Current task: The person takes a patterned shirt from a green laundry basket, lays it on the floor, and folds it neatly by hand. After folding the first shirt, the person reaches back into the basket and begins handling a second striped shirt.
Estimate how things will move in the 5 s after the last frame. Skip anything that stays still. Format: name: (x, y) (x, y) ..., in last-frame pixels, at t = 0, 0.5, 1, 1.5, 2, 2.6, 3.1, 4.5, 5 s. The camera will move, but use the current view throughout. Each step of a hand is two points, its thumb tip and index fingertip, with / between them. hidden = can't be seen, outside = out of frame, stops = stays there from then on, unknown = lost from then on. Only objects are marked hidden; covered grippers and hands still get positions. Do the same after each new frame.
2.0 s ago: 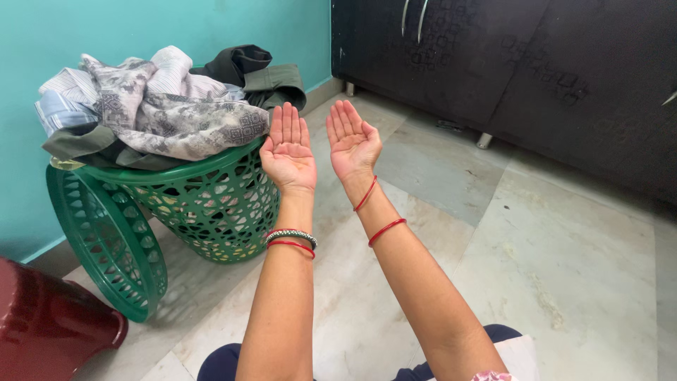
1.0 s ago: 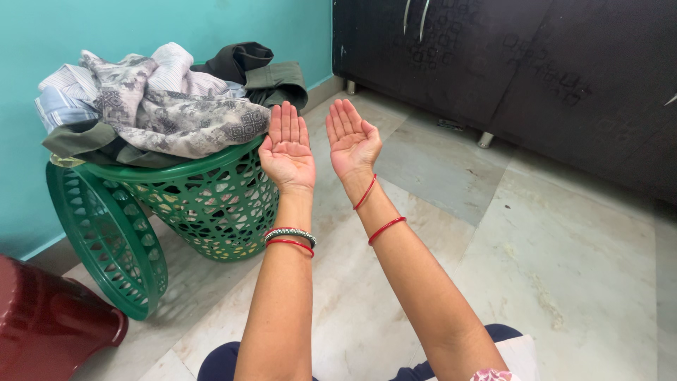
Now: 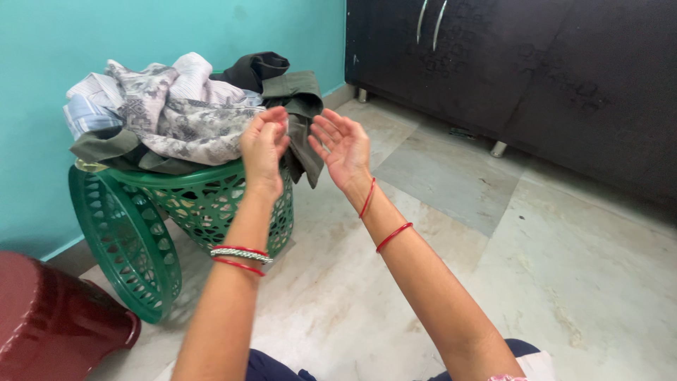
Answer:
grey and white patterned shirt: (188, 120) (193, 119) (180, 112) (215, 91) (282, 93) (343, 105) (375, 123) (366, 262) (366, 283)
left hand: (276, 124)/(282, 111) (230, 156)/(211, 139) (237, 163)/(214, 132) (225, 136)/(195, 122) (279, 155)/(238, 114) (293, 153)/(246, 102) (284, 134)/(277, 123) (349, 291)/(347, 287) (357, 328)/(355, 328)
right hand: (346, 119)/(326, 111) (248, 144)/(254, 142) (255, 102)/(254, 102) (301, 17)/(300, 20) (404, 5)/(388, 3) (491, 33)/(480, 31) (530, 71)/(510, 60) (387, 318)/(396, 307) (375, 363)/(364, 352)

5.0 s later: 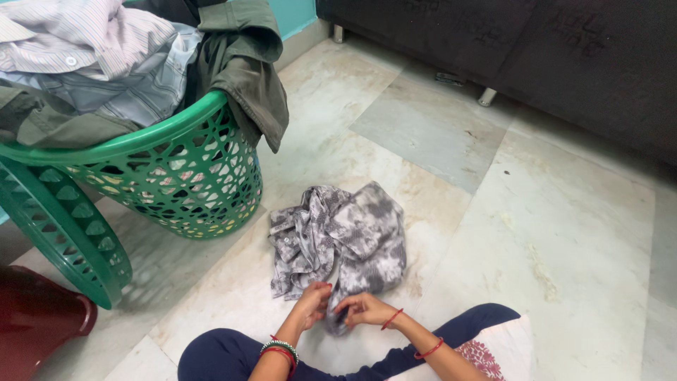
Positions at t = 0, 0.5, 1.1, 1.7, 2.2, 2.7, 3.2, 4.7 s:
grey and white patterned shirt: (338, 243) (338, 247) (339, 248) (342, 257) (338, 262) (341, 276) (349, 276) (339, 279)
left hand: (330, 288)/(329, 287) (342, 313)/(348, 293) (317, 286)/(311, 272) (332, 278)/(336, 279) (328, 284)/(324, 258) (310, 263)/(311, 264) (292, 263)/(282, 251) (279, 261)/(258, 262)
right hand: (348, 323)/(337, 313) (350, 286)/(367, 262) (398, 261)/(395, 255) (377, 274)/(380, 267) (370, 265)/(386, 237) (393, 243)/(394, 251) (429, 240)/(447, 224) (393, 266)/(394, 245)

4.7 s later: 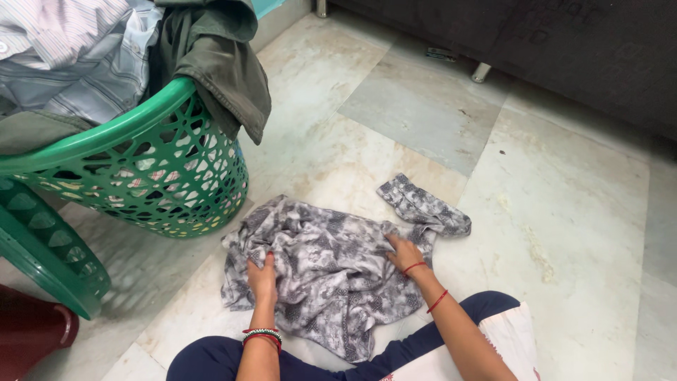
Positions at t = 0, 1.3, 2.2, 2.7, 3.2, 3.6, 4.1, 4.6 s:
grey and white patterned shirt: (333, 270) (354, 261) (351, 276) (353, 265) (353, 268) (359, 222) (339, 206) (356, 203)
left hand: (271, 255)/(249, 257) (227, 258)/(235, 257) (337, 269)/(325, 256) (260, 246)/(259, 244) (325, 284)/(315, 270) (291, 175)/(272, 163) (284, 256)/(272, 231) (275, 246)/(276, 235)
right hand: (388, 254)/(389, 232) (454, 217)/(450, 217) (372, 268)/(371, 267) (432, 211)/(441, 219) (396, 271)/(401, 254) (412, 149)/(423, 137) (394, 255)/(395, 219) (410, 242)/(411, 227)

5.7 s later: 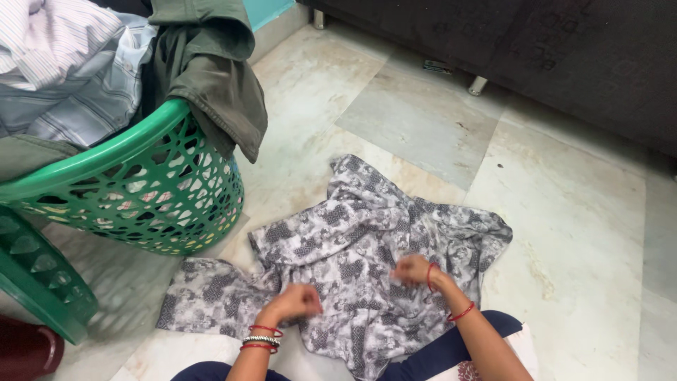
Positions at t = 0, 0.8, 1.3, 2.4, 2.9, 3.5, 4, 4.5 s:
grey and white patterned shirt: (354, 265) (360, 277) (352, 283) (357, 294) (342, 230) (329, 227) (329, 230) (326, 234)
left hand: (319, 306)/(315, 303) (329, 312)/(312, 312) (278, 270)/(255, 273) (292, 301)/(283, 291) (265, 168)/(249, 153) (282, 305)/(263, 253) (288, 307)/(267, 257) (290, 302)/(262, 257)
right hand: (390, 275)/(399, 278) (415, 248)/(422, 244) (371, 206)/(396, 194) (430, 294)/(433, 269) (417, 139)/(432, 126) (414, 260)/(417, 225) (449, 232)/(465, 221) (422, 248)/(423, 228)

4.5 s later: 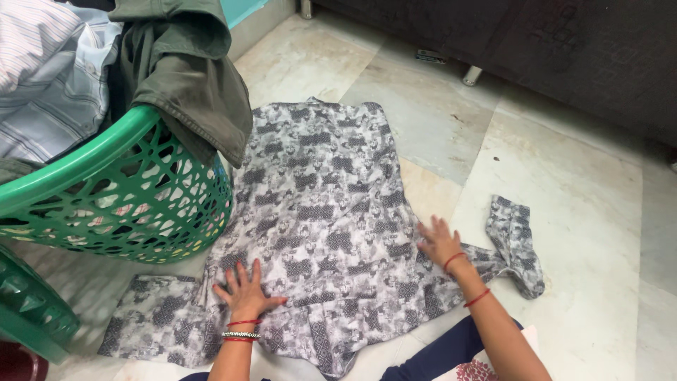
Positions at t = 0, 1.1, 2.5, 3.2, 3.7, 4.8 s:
left hand: (284, 304)/(255, 259) (291, 289)/(265, 245) (289, 320)/(274, 295) (281, 358)/(278, 338) (301, 345)/(285, 344) (285, 344)/(271, 348)
right hand: (417, 244)/(418, 224) (384, 249)/(382, 228) (406, 286)/(406, 280) (387, 335)/(378, 319) (397, 333)/(391, 332) (353, 330)/(349, 303)

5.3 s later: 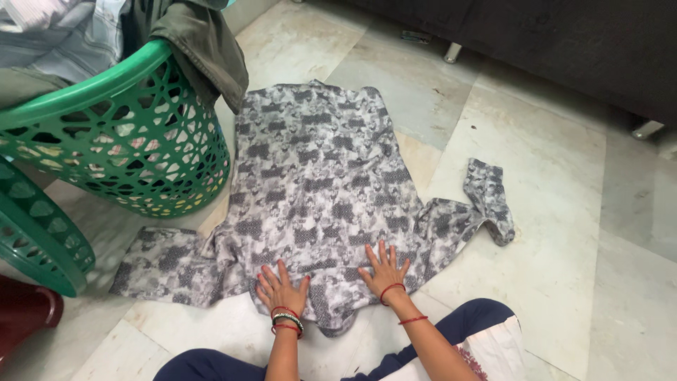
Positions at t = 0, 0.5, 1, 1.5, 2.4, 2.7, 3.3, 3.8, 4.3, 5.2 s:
grey and white patterned shirt: (317, 201) (318, 205) (322, 211) (314, 216) (293, 216) (295, 214) (289, 216) (275, 216) (279, 217) (305, 235)
left hand: (306, 279)/(277, 261) (285, 267)/(245, 264) (326, 273)/(298, 250) (275, 271)/(247, 243) (310, 296)/(285, 247) (303, 307)/(298, 258) (303, 295)/(294, 287) (273, 291)/(271, 290) (273, 295)/(272, 293) (346, 339)/(345, 327)
right hand: (361, 273)/(369, 249) (404, 234)/(414, 211) (400, 240)/(413, 223) (399, 262)/(414, 254) (403, 259)/(413, 258) (393, 227)/(377, 213) (388, 194)/(404, 196) (370, 174)/(370, 163) (371, 168)/(378, 165) (446, 190)/(447, 187)

